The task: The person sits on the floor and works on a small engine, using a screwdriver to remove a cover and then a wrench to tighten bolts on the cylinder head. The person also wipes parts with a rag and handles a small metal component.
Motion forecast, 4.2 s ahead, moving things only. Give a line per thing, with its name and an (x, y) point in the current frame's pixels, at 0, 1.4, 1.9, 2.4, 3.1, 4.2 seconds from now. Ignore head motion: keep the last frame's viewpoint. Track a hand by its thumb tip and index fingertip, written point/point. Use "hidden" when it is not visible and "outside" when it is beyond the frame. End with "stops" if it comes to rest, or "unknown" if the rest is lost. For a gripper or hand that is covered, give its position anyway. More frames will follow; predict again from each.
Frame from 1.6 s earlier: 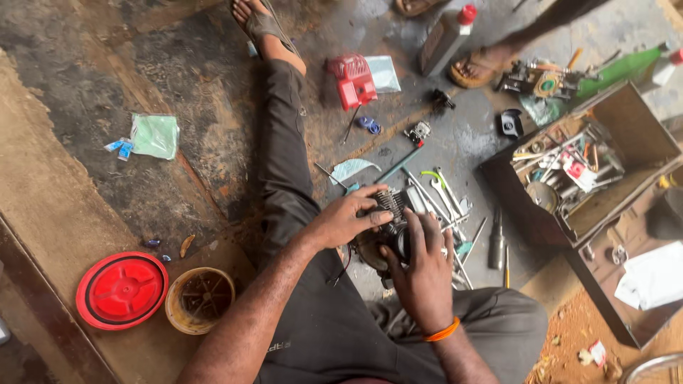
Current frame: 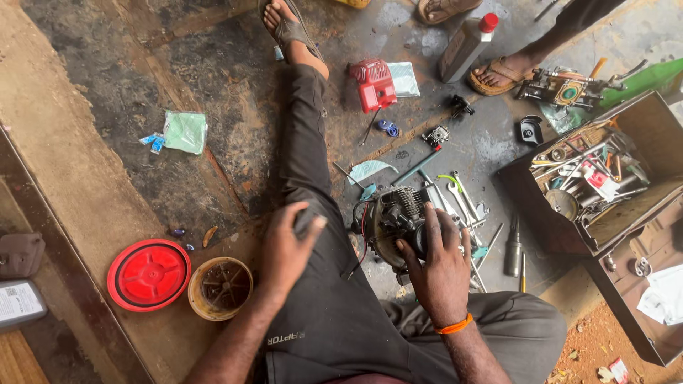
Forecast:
left hand: (326, 217)/(308, 201) (308, 303)/(313, 294) (318, 299)/(315, 284) (246, 277)/(246, 272) (221, 282)/(220, 281) (194, 257)/(207, 264)
right hand: (400, 244)/(432, 204) (462, 263)/(485, 237) unknown

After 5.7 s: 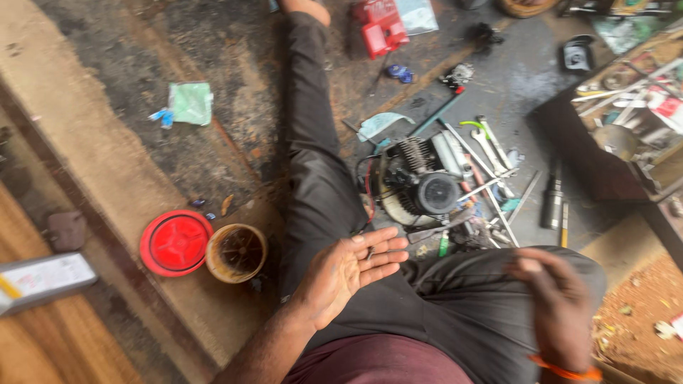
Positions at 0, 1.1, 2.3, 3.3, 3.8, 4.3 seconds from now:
left hand: (361, 236)/(395, 234) (281, 206)/(282, 221) (277, 228)/(279, 222) (406, 205)/(409, 192) (407, 197)/(406, 186) (408, 200)/(404, 186)
right hand: (529, 268)/(523, 258) (592, 285)/(600, 290) (597, 283)/(590, 269) (458, 223)/(457, 214) (449, 225)/(454, 219) (441, 221)/(452, 219)

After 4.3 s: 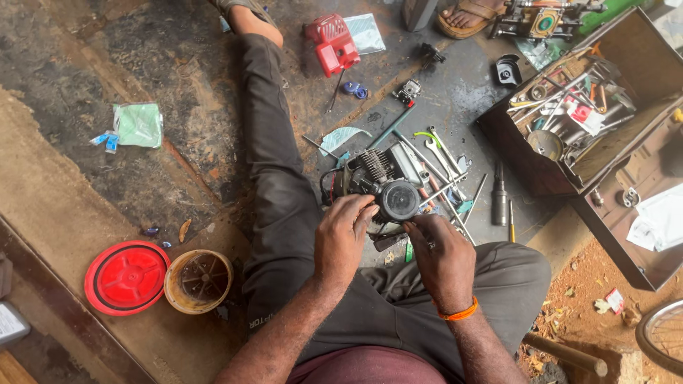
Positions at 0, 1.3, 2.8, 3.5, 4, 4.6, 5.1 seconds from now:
green-handled screwdriver: hidden hidden hidden (534, 202) (487, 194) (476, 207) (470, 211)
dirty crumpled rag: hidden (432, 235) (460, 221) stops
left hand: (374, 210)/(368, 196) (269, 238)/(237, 219) (291, 239)/(245, 223) (465, 234)/(479, 200) (447, 216)/(447, 200) (439, 222)/(445, 200) (442, 221)/(446, 201)
right hand: (406, 227)/(417, 224) (437, 241)/(451, 231) (500, 258)/(510, 261) (524, 218)/(545, 180) (478, 205)/(503, 167) (455, 219)/(491, 191) (480, 235)/(483, 191)

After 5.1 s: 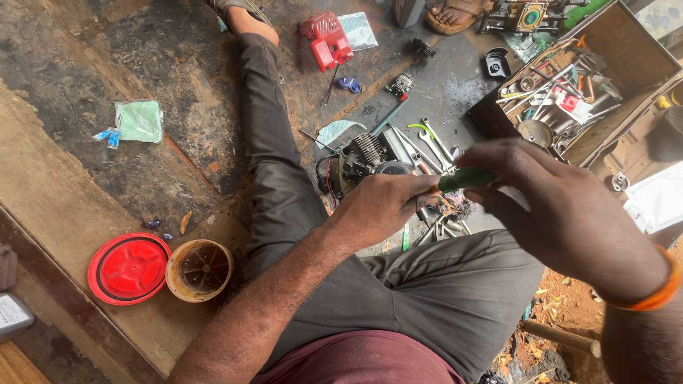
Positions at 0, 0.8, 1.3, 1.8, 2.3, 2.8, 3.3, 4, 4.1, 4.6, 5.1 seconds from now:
small engine with round black cover: (368, 161) (368, 161) (368, 161) (368, 161) (368, 161) (368, 161) (368, 161) (376, 175) (373, 176) (369, 177) (387, 167)
green-handled screwdriver: (459, 180) (455, 175) (461, 175) (459, 176) (449, 190) (454, 184) (454, 185) (439, 182) (444, 187) (439, 187) (434, 181)
left hand: (435, 201)/(439, 183) (439, 213)/(434, 178) (442, 201)/(437, 182) (436, 199)/(437, 182) (426, 207)/(431, 188) (427, 204)/(439, 178) (432, 209)/(437, 182) (392, 209)/(417, 168) (392, 210)/(417, 168) (398, 211)/(419, 159) (410, 201)/(415, 183)
right hand: (469, 203)/(470, 160) (442, 196)/(479, 181) (461, 200)/(485, 171) (463, 196)/(477, 155) (467, 217)/(480, 185) (468, 212)/(484, 187) (474, 205)/(495, 187) (446, 200)/(454, 160) (446, 204)/(457, 173) (432, 202)/(460, 174) (447, 214)/(435, 182)

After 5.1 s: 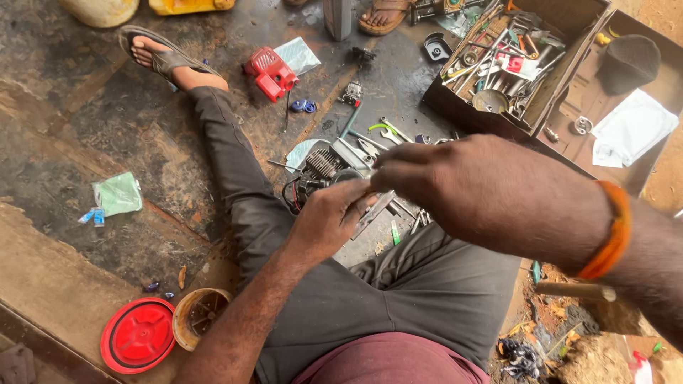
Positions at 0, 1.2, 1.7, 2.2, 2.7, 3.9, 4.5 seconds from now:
small engine with round black cover: (329, 176) (329, 176) (329, 176) (329, 176) (330, 192) (323, 186) (323, 186)
green-handled screwdriver: (376, 179) (391, 181) (406, 180) (398, 173) (364, 175) (430, 145) (381, 143)
left hand: (377, 201)/(379, 183) (385, 202)/(385, 182) (392, 209)/(387, 190) (358, 183)/(352, 158) (345, 192)/(336, 176) (333, 187)/(327, 171) (364, 182)/(367, 162)
right hand: (395, 206)/(378, 179) (397, 197)/(407, 169) (405, 204)/(433, 165) (407, 195)/(418, 158) (360, 191)/(367, 163) (413, 133)/(406, 123) (365, 141)/(373, 127)

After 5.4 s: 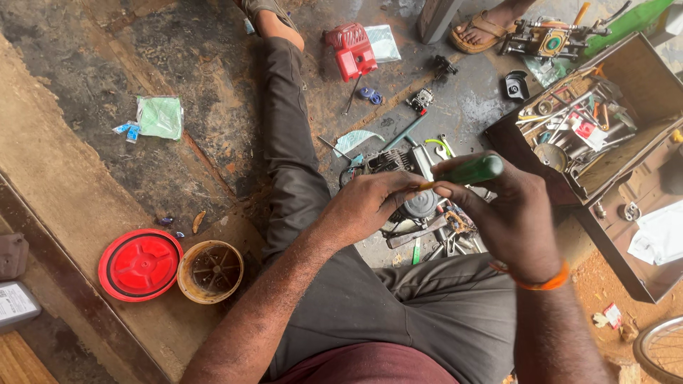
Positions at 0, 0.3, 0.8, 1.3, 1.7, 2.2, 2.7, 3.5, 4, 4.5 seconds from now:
green-handled screwdriver: (459, 174) (455, 174) (454, 179) (459, 188) (448, 185) (449, 179) (459, 177) (451, 181) (460, 170) (455, 177)
left hand: (419, 200)/(427, 181) (427, 197)/(423, 180) (429, 199)/(425, 185) (430, 203)/(435, 183) (434, 202)/(436, 183) (432, 199)/(429, 179) (438, 198)/(439, 178) (438, 198)/(442, 172) (438, 193)/(435, 180) (435, 195)/(435, 182)
right hand: (439, 196)/(443, 174) (420, 188)/(460, 152) (460, 203)/(479, 156) (473, 214)/(475, 165) (465, 216)/(466, 170) (478, 196)/(513, 173) (462, 197)/(474, 165) (475, 187)/(495, 165) (478, 183)/(485, 143) (472, 192)/(482, 159)

